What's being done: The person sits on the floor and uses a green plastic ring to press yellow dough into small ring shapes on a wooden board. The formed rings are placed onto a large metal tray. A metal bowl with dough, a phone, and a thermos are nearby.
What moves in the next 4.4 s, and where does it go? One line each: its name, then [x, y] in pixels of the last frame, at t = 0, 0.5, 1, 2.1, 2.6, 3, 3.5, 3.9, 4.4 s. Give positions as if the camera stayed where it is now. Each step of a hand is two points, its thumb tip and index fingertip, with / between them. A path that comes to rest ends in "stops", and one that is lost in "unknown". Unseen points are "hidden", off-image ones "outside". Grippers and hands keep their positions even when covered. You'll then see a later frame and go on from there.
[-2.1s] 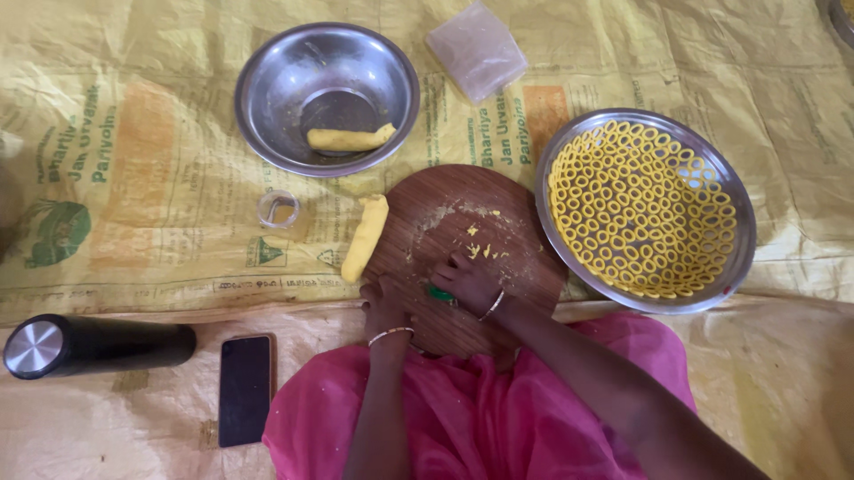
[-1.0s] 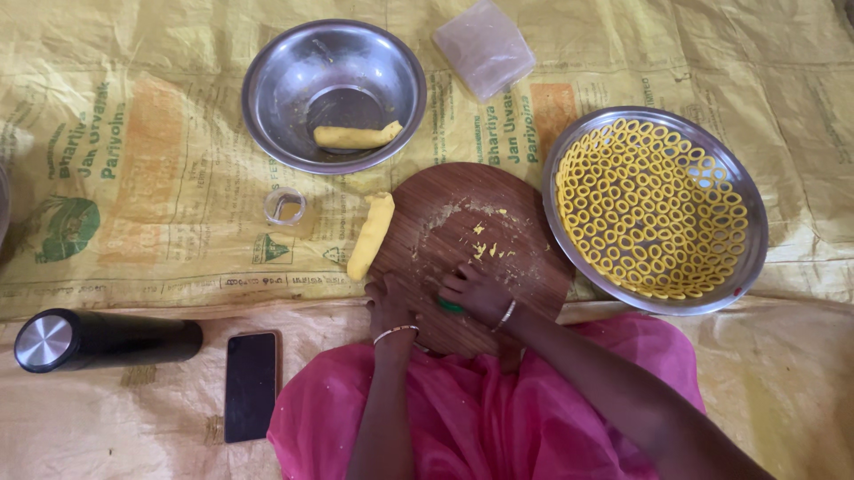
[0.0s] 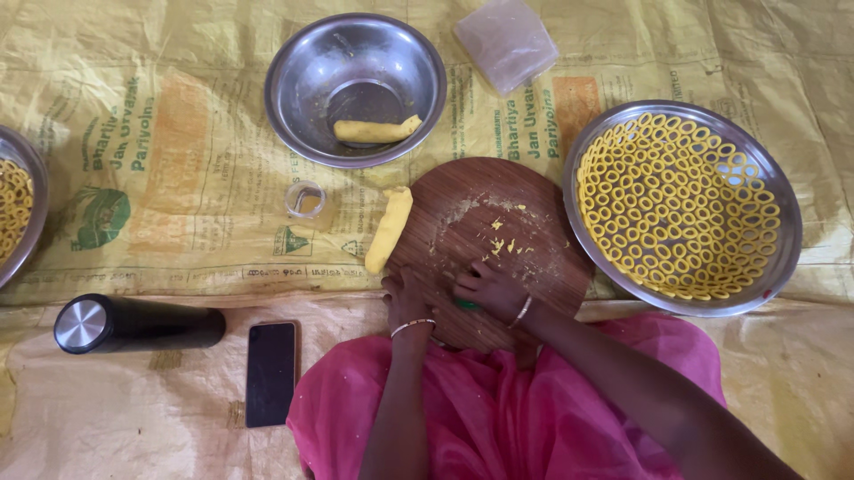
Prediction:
green plastic ring lid: [467, 301] [520, 258] [512, 259] [489, 283] [477, 273] [478, 272] [498, 285] [497, 290] [476, 275]
left hand: [435, 313]/[403, 264] [440, 309]/[392, 260] [414, 296]/[386, 257] [483, 283]/[481, 278] [476, 285]/[473, 276] [475, 285]/[470, 276] [490, 296]/[490, 282] [489, 300]/[488, 289] [471, 294]/[468, 279]
right hand: [474, 299]/[460, 291] [521, 265]/[521, 246] [510, 264]/[515, 246] [520, 233]/[513, 227] stops

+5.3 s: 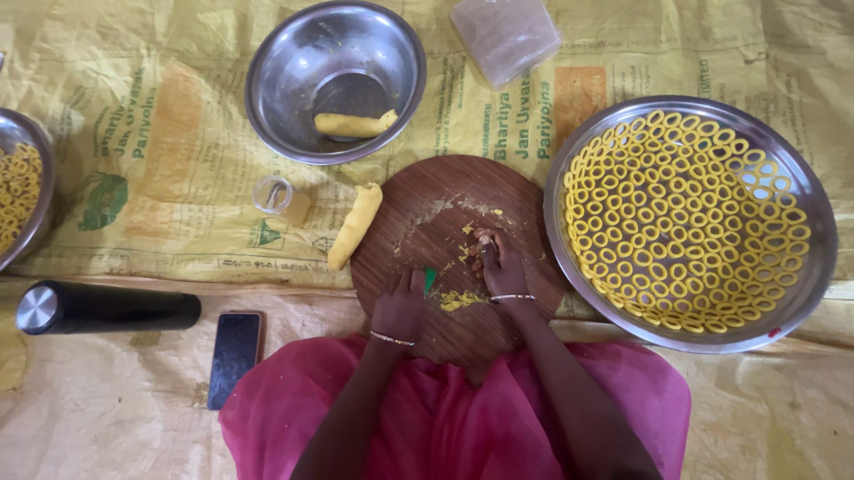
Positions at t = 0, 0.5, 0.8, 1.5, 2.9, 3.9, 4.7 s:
green plastic ring lid: [427, 279] [440, 288] [450, 278] [445, 289] [396, 305] [373, 269] [407, 219]
yellow dough log: [355, 225] [355, 225] [355, 225] [355, 225] [355, 225] [355, 225] [382, 186]
left hand: [418, 298]/[418, 281] [429, 305]/[432, 286] [439, 283]/[437, 274] [433, 308]/[438, 278] [400, 307]/[377, 292] [379, 269]/[365, 271] [413, 221]/[399, 201]
right hand: [484, 243]/[478, 235] [484, 243]/[478, 233] [484, 243]/[476, 234] [486, 239]/[477, 234] [487, 241]/[478, 236] [496, 231]/[485, 229] [505, 224]/[494, 222]

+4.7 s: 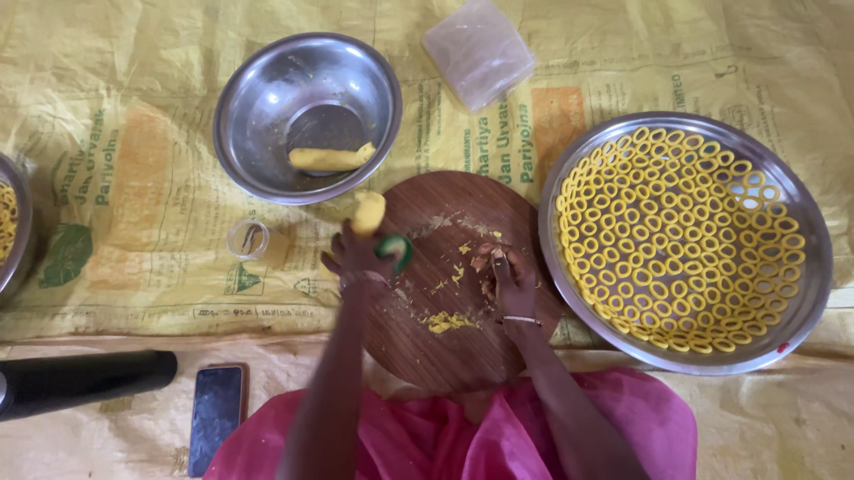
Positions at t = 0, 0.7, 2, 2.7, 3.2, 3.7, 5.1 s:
green plastic ring lid: [392, 252] [324, 311] [347, 302] [370, 294] [369, 295] [368, 308] [377, 317]
yellow dough log: [364, 220] [381, 257] [441, 309] [448, 304] [447, 291] [451, 339] [459, 295]
left hand: [399, 254]/[383, 234] [334, 305]/[330, 300] [358, 294]/[357, 290] [380, 291]/[377, 287] [380, 288]/[367, 291] [381, 303]/[374, 305] [388, 321]/[374, 316]
right hand: [496, 255]/[483, 253] [447, 282]/[435, 265] [410, 331]/[390, 290] [416, 327]/[408, 278] [411, 282]/[420, 244] [482, 344]/[478, 307] [479, 289]/[499, 238]

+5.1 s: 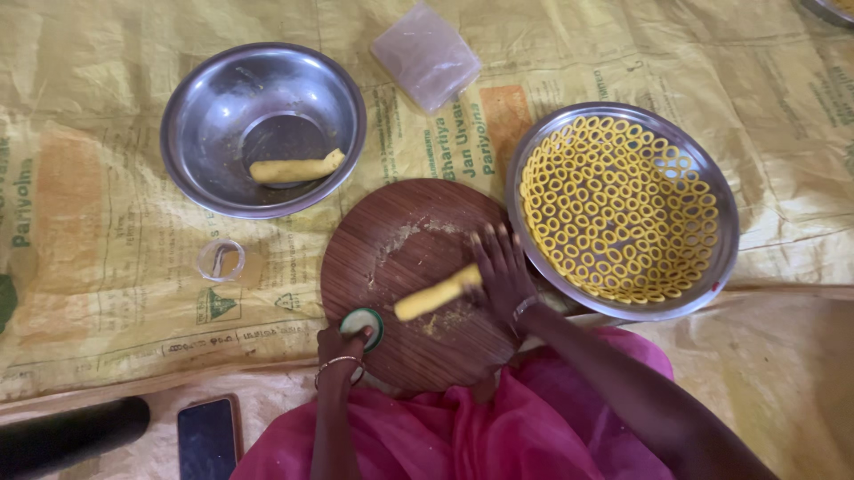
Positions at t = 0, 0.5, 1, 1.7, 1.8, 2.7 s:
green plastic ring lid: [362, 328] [361, 328] [347, 317] [345, 317] [344, 317] [467, 355]
yellow dough log: [451, 288] [440, 255] [457, 308] [435, 270] [438, 285] [436, 292]
left hand: [371, 330]/[352, 329] [368, 328]/[355, 325] [359, 312]/[350, 312] [353, 313]/[346, 312] [353, 313]/[344, 311] [439, 310]/[424, 278]
right hand: [464, 281]/[477, 233] [440, 226]/[447, 194] [437, 353]/[426, 315] [380, 285]/[375, 248] [389, 321]/[381, 283] [450, 304]/[439, 274]

